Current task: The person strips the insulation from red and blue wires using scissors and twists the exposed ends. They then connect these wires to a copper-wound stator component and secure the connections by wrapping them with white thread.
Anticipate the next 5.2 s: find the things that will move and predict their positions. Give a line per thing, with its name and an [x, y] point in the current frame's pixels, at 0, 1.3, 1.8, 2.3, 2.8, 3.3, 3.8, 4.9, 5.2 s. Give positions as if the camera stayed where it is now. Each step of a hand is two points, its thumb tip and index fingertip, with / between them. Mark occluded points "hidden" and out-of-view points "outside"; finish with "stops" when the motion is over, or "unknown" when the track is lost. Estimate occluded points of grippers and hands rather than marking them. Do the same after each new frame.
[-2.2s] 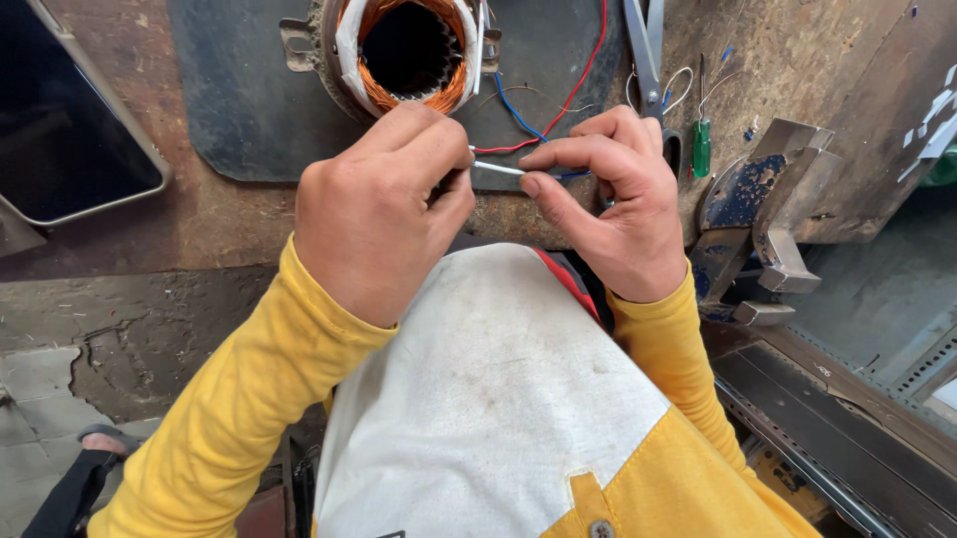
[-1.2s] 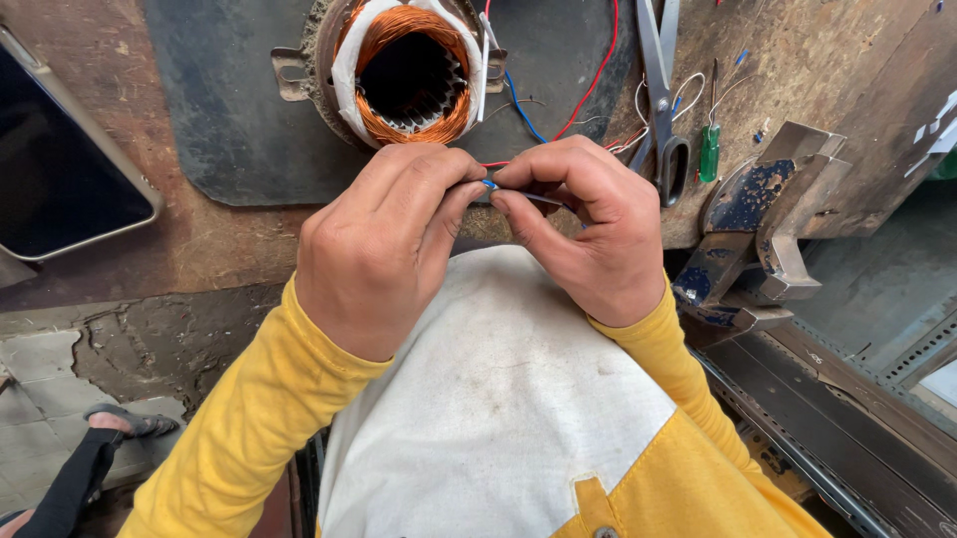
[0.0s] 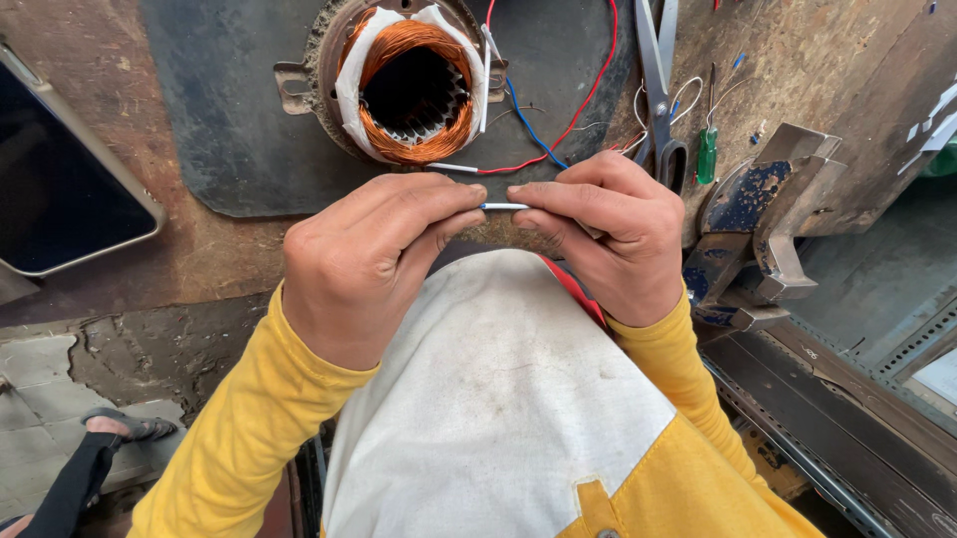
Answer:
blue wire with white sleeves: [541, 143] [534, 129] [546, 141] [543, 149] [540, 152] [551, 176] [562, 245] [566, 294] [465, 175]
left hand: [469, 218]/[467, 189] [467, 201]/[460, 180] [466, 206]/[456, 186] [457, 212]/[453, 188] [459, 216]/[450, 185] [449, 218]/[445, 203] [454, 261]/[445, 264] [382, 257]/[366, 263] [398, 257]/[374, 264]
right hand: [521, 220]/[525, 187] [496, 205]/[501, 182] [507, 212]/[517, 190] [506, 213]/[517, 189] [501, 214]/[507, 193] [532, 125]/[533, 97] [528, 107]/[523, 65] [530, 189]/[521, 166] [436, 177]/[423, 152]

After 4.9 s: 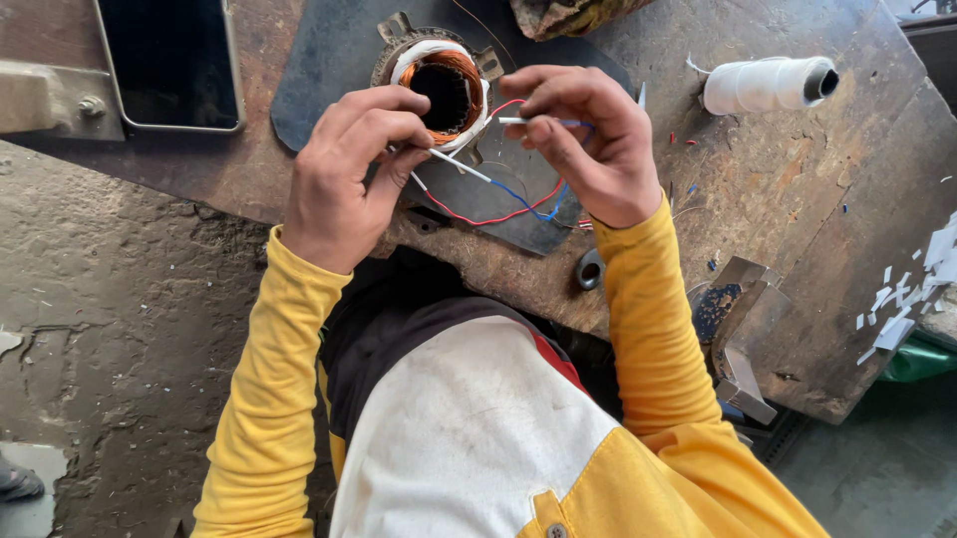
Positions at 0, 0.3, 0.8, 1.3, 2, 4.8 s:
blue wire with white sleeves: [547, 215] [497, 102] [478, 145] [455, 141] [490, 125] [513, 110]
red wire with white sleeves: [501, 220] [501, 220] [501, 220] [501, 220] [501, 220] [542, 210]
left hand: [425, 147]/[417, 133] [437, 148]/[423, 134] [435, 140]/[422, 127] [430, 148]/[421, 139] [448, 148]/[441, 125] [449, 157]/[432, 141]
right hand: [536, 124]/[533, 106] [476, 112]/[472, 96] [462, 130]/[461, 106] [479, 142]/[465, 120] [470, 136]/[468, 125] [478, 124]/[474, 107]

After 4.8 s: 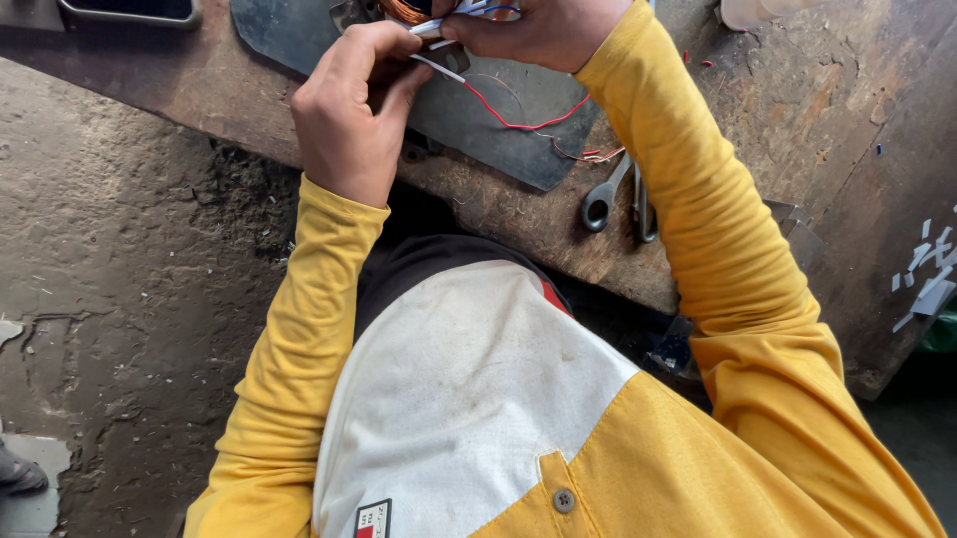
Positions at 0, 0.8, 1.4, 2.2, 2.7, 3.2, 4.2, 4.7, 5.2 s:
blue wire with white sleeves: [493, 10] outside outside [489, 12] outside [506, 5] [525, 16] [512, 1] outside
red wire with white sleeves: [531, 127] [557, 95] [555, 110] [551, 80] [550, 74] [548, 66] [518, 24] [541, 79] [529, 76]
left hand: [425, 60]/[403, 34] [422, 65]/[435, 45] [412, 52]/[405, 32] [410, 43]/[395, 27] [418, 42]/[401, 24] [429, 49]/[416, 25] [421, 32]/[417, 24] [423, 50]/[415, 12] [421, 37]/[411, 15]
right hand: [459, 39]/[454, 19] [467, 41]/[464, 17] [467, 34]/[460, 17] [451, 45]/[454, 12] [455, 44]/[451, 10] [463, 49]/[456, 18] [471, 52]/[452, 9] [467, 44]/[466, 18] [482, 35]/outside

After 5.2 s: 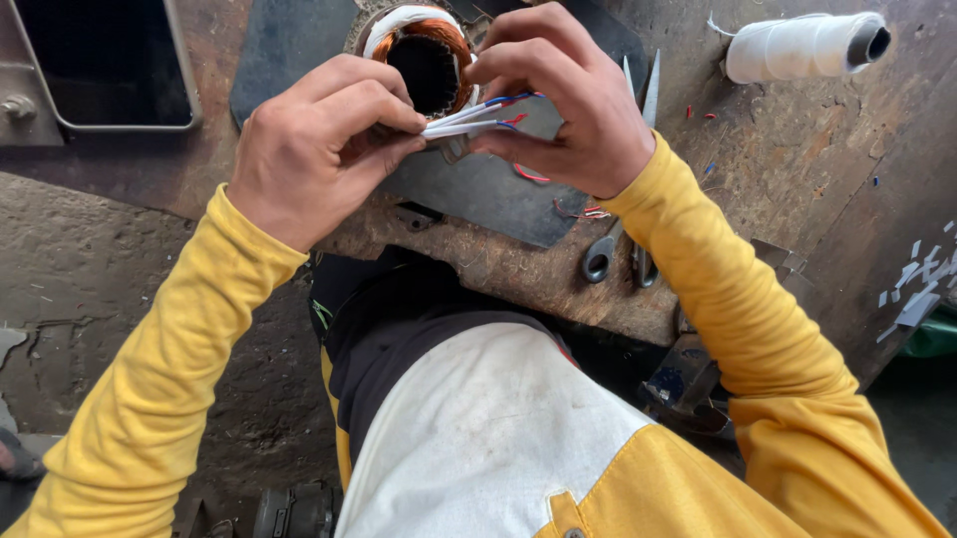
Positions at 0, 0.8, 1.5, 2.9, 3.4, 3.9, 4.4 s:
copper-wound stator: [419, 66] [419, 66] [419, 66] [419, 66] [419, 66] [401, 71] [412, 123]
blue wire with white sleeves: [511, 102] [542, 158] [491, 58] [538, 86] [507, 60] [523, 72] outside
red wire with white sleeves: [529, 175] [525, 166] hidden [538, 82] [522, 80] [506, 78] outside
left hand: [415, 141]/[404, 124] [411, 134]/[408, 108] [407, 132]/[408, 108] [426, 145]/[419, 128] [425, 137]/[423, 117] [345, 59]/outside [397, 185]/[339, 156]
right hand: [481, 138]/[478, 74] [494, 106]/[487, 82] [484, 116]/[457, 107] [486, 150]/[459, 130] [464, 127]/[468, 122] [490, 120]/[487, 120] [499, 92]/[489, 80]

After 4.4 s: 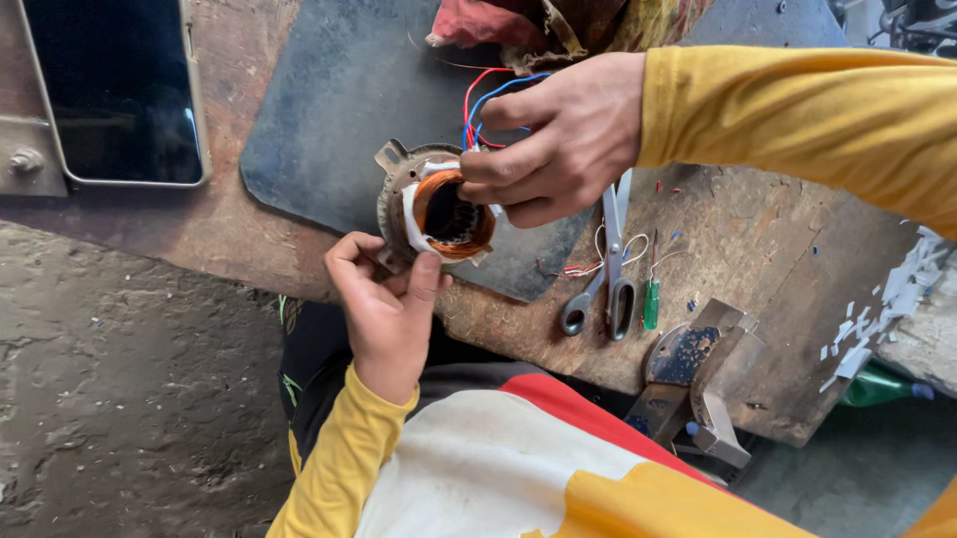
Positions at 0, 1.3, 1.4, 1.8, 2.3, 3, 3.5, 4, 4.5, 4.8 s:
copper-wound stator: [443, 209] [451, 235] stops
blue wire with white sleeves: [493, 90] [544, 156] stops
red wire with white sleeves: [471, 93] [484, 123] stops
spool of white thread: [738, 135] [738, 135] [738, 135] [738, 135] [738, 135] [738, 135] [738, 135] [734, 448] hidden hidden
long length of white thread: hidden hidden hidden hidden hidden [725, 143] [783, 127] [518, 530] outside outside
short scrap of white thread: [634, 248] [634, 248] [677, 277] [614, 462] [686, 294] [619, 211] stops
left hand: [432, 262]/[381, 237] [684, 359]/[724, 303] [699, 376]/[720, 334] [714, 464]/[707, 523] [707, 312]/[710, 293] [703, 156]/[746, 107] [750, 119]/[747, 112] outside outside outside
right hand: [521, 192]/[514, 184] [700, 320]/[706, 314] [794, 367]/[791, 359] [781, 502]/[773, 497] [814, 385]/[815, 382] [708, 287]/[707, 283] [711, 237]/[768, 224] [732, 494]/[772, 449] [663, 427]/[664, 370] [771, 506]/[778, 451]

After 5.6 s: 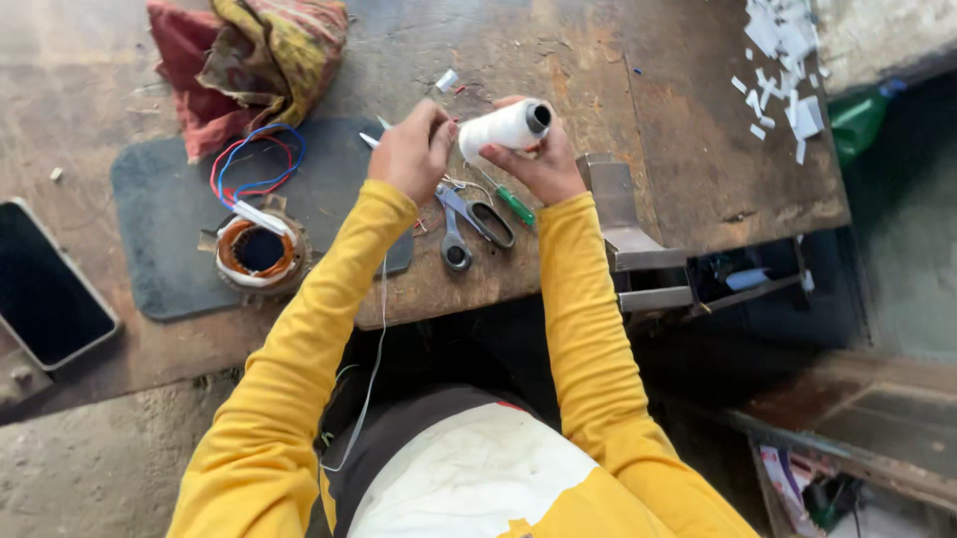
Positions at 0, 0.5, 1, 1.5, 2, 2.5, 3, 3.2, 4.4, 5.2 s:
large scissors: [452, 203] [452, 203] [482, 231] [466, 189] [450, 162] [458, 177] [460, 204] stops
long length of white thread: [383, 306] [385, 270] [396, 267] [389, 266] [388, 269] [410, 266] [412, 266] [512, 310] [456, 336] [277, 399]
left hand: [451, 127]/[442, 125] [449, 123]/[438, 121] [441, 124]/[425, 123] [448, 117]/[438, 112] [438, 113]/[430, 110] [398, 183]/[391, 185] [486, 258]/[484, 248] [516, 243]/[518, 230] [440, 318]/[433, 310] [263, 436]/[260, 434]
right hand: [485, 153]/[502, 110] [505, 187]/[533, 147] [496, 287]/[507, 245] [478, 214]/[449, 215] [442, 199]/[433, 189] [436, 248]/[472, 181] [496, 278]/[488, 248] [528, 284]/[520, 271] [469, 310]/[465, 299] [302, 410]/[298, 396]

